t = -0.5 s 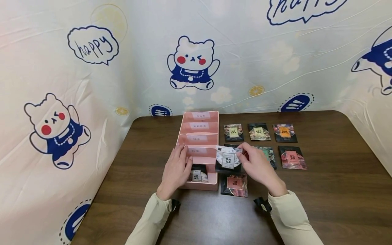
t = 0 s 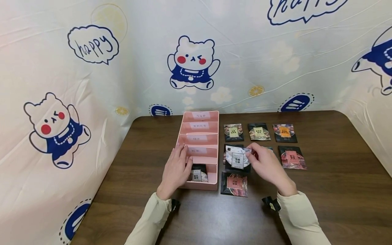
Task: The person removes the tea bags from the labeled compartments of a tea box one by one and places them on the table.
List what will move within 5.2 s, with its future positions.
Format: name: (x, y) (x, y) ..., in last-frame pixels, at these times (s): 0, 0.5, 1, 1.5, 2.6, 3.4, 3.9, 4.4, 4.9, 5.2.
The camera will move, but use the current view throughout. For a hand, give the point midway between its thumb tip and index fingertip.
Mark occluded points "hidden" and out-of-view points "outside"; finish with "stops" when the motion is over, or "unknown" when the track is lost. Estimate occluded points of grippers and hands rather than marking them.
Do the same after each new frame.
white and black tea bag: (237, 159) (248, 162) (253, 166) (258, 169) (265, 179) (266, 184) stops
right hand: (241, 153) (252, 157) (258, 160) (262, 164) (269, 174) (270, 177) (271, 179) (272, 179) (273, 177) (272, 175)

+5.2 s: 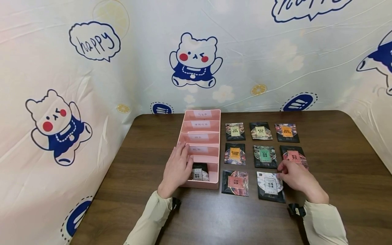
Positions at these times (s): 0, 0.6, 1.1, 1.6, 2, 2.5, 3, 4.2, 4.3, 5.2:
right hand: (273, 175) (255, 162) (225, 163) (207, 167) (202, 170) (201, 170) (200, 170) (192, 174) stops

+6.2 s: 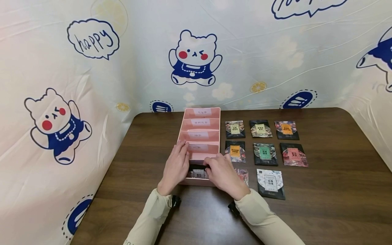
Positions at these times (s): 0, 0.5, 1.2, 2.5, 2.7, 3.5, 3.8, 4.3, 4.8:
white and black tea bag: (198, 172) (202, 169) (203, 164) (208, 157) (210, 158) (224, 157) (232, 158) (243, 158) (257, 159)
right hand: (199, 169) (204, 164) (205, 157) (211, 149) (213, 148) (226, 147) (234, 147) (245, 148) (258, 148)

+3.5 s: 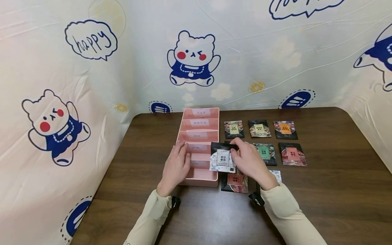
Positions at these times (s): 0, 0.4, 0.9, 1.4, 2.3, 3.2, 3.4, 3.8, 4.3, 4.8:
white and black tea bag: (223, 157) (231, 158) (242, 158) (256, 159) (277, 162) (297, 169) (301, 172) (303, 178) (302, 184) hidden
right hand: (225, 147) (233, 147) (244, 148) (257, 148) (279, 152) (300, 160) (304, 163) (307, 168) (305, 174) unknown

